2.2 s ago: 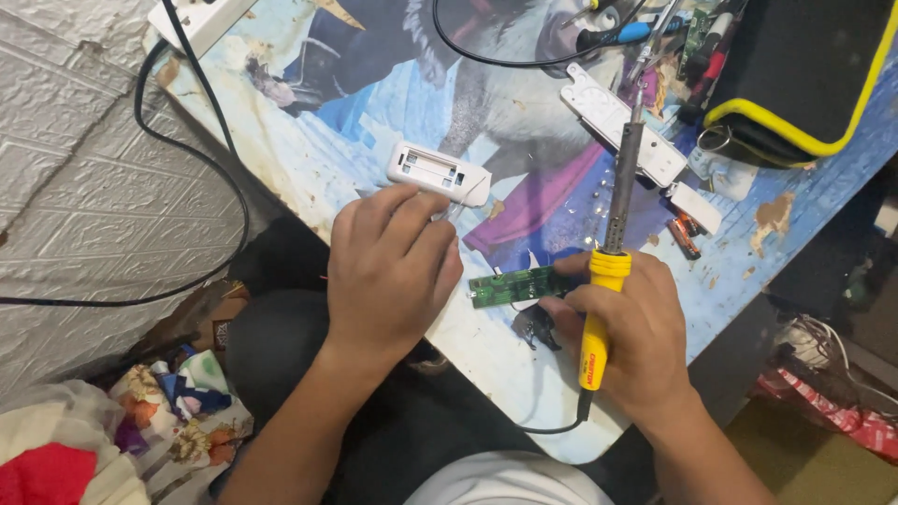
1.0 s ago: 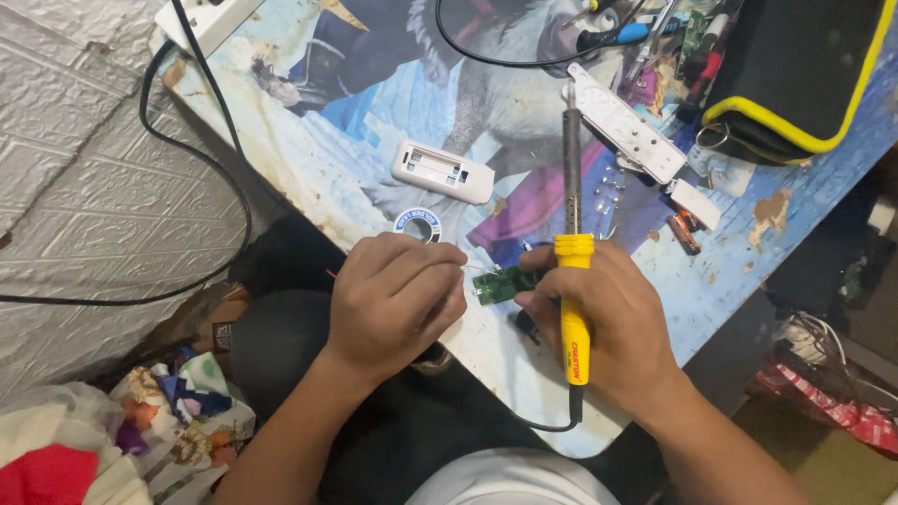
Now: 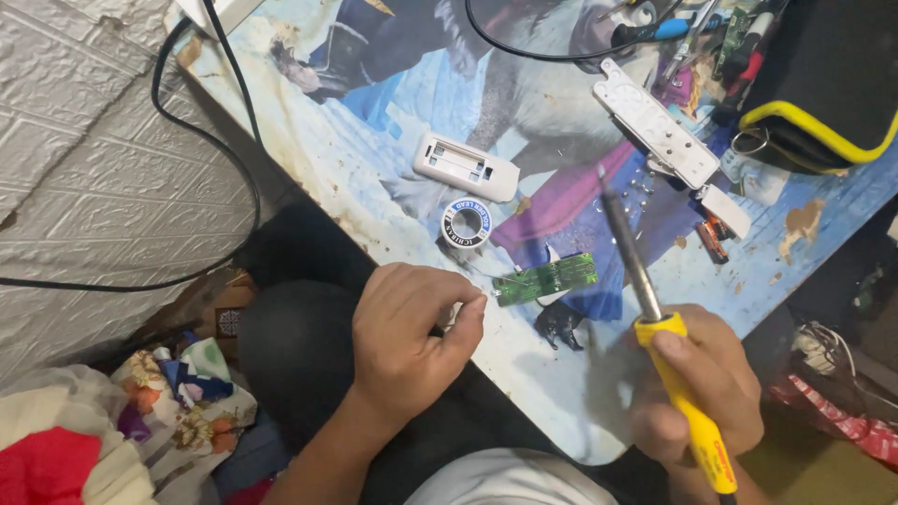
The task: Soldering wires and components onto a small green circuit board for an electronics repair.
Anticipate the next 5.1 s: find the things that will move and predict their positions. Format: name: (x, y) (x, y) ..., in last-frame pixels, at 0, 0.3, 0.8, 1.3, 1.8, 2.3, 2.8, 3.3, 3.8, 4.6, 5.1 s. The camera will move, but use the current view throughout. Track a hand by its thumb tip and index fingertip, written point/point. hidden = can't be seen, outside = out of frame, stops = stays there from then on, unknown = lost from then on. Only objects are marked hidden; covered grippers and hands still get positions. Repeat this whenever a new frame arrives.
yellow-handled soldering iron: (661, 332) (666, 386) (658, 383) (654, 381) (650, 380) (649, 380) (648, 379) (645, 381) (683, 385) (684, 402) (790, 431)
left hand: (476, 296)/(474, 308) (501, 311)/(498, 326) (508, 302)/(505, 318) (508, 299)/(503, 317) (505, 297)/(504, 314) (503, 298)/(504, 311) (502, 297)/(502, 310) (498, 297)/(500, 310) (497, 302)/(497, 318) (521, 308)/(521, 310) (517, 316)/(518, 318)
right hand: (661, 412)/(661, 338) (686, 423)/(684, 369) (694, 415)/(686, 370) (687, 416)/(685, 373) (685, 412)/(683, 370) (683, 411)/(681, 369) (683, 413)/(680, 368) (676, 410)/(678, 369) (715, 389)/(702, 393) (699, 442)/(719, 397) outside

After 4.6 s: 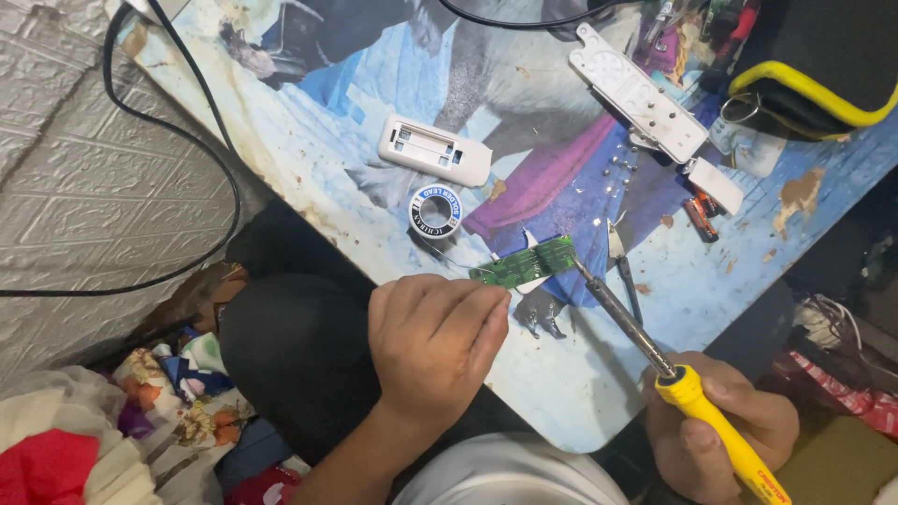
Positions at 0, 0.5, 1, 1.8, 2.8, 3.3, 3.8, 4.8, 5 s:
yellow-handled soldering iron: (678, 384) (791, 409) (882, 429) (665, 386) (669, 386) (676, 388) (666, 391) (645, 390) (653, 395)
left hand: (501, 296)/(501, 298) (494, 305)/(497, 307) (512, 297)/(515, 296) (509, 269)/(512, 283) (530, 312)/(520, 324) (463, 263)/(478, 264) (481, 243)/(490, 248) (503, 286)/(489, 254) (505, 284)/(488, 255)
right hand: (693, 425)/(714, 379) outside (896, 429)/(808, 406) (671, 417)/(695, 397) (678, 418)/(703, 396) (681, 421)/(712, 400) (678, 426)/(698, 403) (654, 424)/(669, 400) (662, 427)/(678, 405)

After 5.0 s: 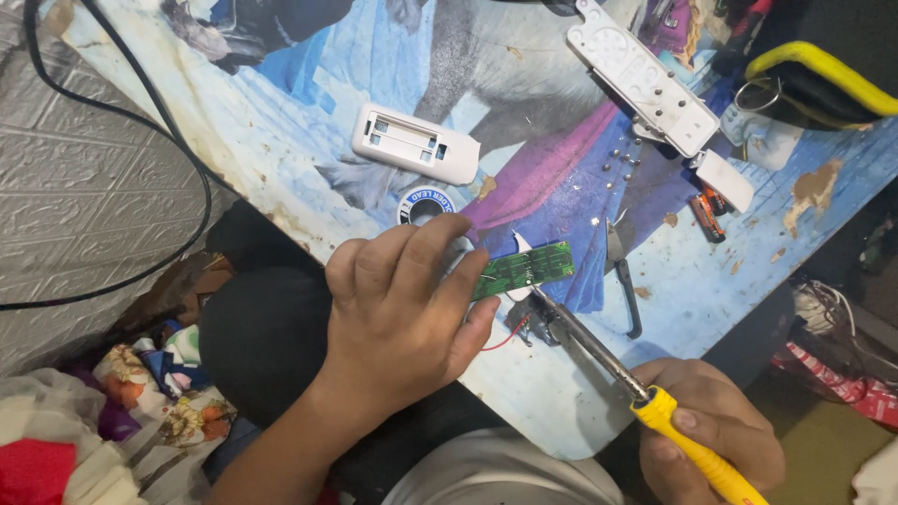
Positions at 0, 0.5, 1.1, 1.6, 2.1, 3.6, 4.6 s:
yellow-handled soldering iron: (652, 407) (652, 401) (648, 394) stops
right hand: (661, 441)/(679, 418) (663, 435)/(682, 410) (662, 429)/(677, 406) (653, 427)/(673, 405) stops

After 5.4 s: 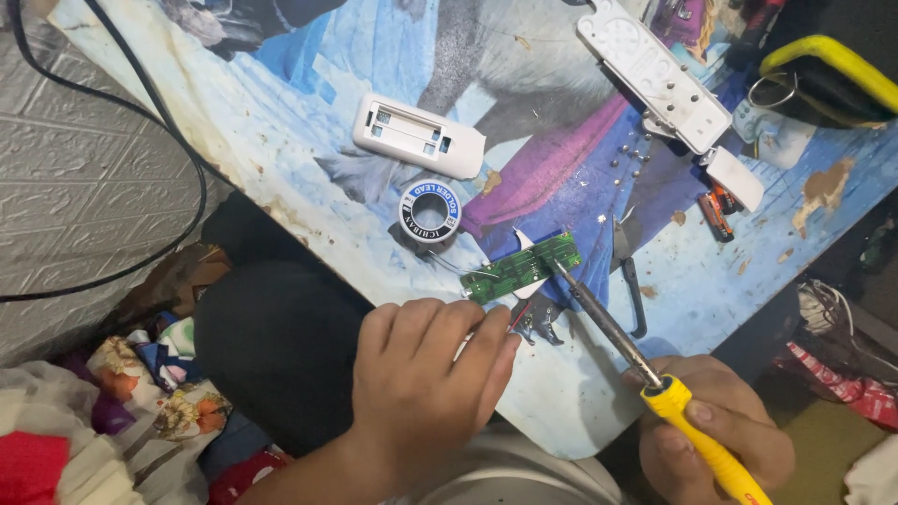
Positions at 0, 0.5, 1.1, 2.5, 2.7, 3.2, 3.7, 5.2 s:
yellow-handled soldering iron: (665, 396) (673, 398) (674, 398) (690, 348) (651, 320) (654, 335) (652, 311) (663, 292)
thin red wire: (515, 323) hidden hidden (509, 380) (514, 399) (574, 362) hidden (564, 356)
left hand: (515, 333)/(504, 323) (516, 338)/(499, 339) (481, 272)/(484, 264) (530, 359)/(517, 381) (543, 370)/(531, 389) (573, 377)/(569, 370) (529, 321)/(521, 324) (554, 355)/(545, 367)
right hand: (673, 432)/(696, 413) (678, 434)/(706, 411) (679, 435)/(710, 414) (644, 394)/(671, 386) (587, 373)/(633, 363) (597, 375)/(641, 382) (598, 354)/(628, 345) (582, 373)/(652, 346)

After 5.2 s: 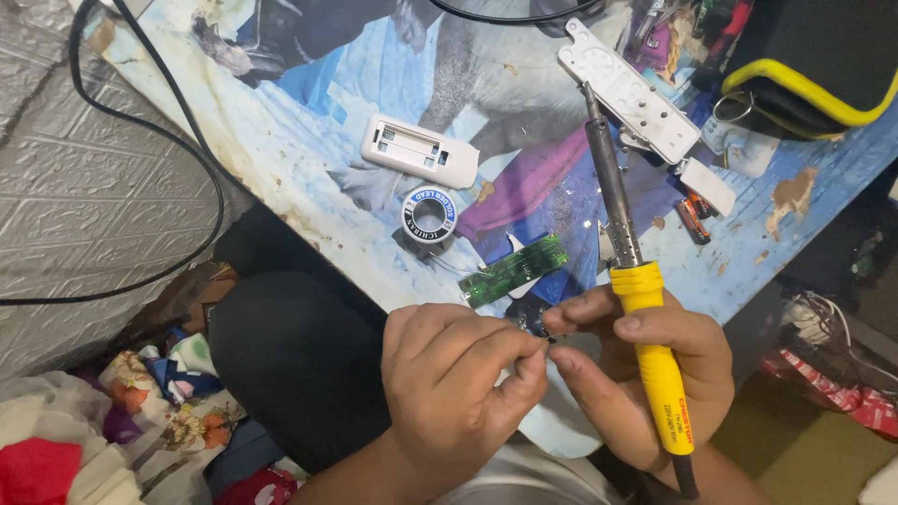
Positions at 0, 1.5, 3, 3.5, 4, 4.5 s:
yellow-handled soldering iron: (636, 283) (677, 365) (654, 383) (648, 380) (644, 378) (639, 377)
left hand: (536, 338)/(530, 352) (504, 295)/(498, 305) (484, 283)/(488, 299) stops
right hand: (567, 361)/(625, 331) (672, 428)/(681, 378) (683, 421)/(677, 394) (680, 423)/(669, 392) (672, 416)/(666, 387) (669, 420)/(657, 390)

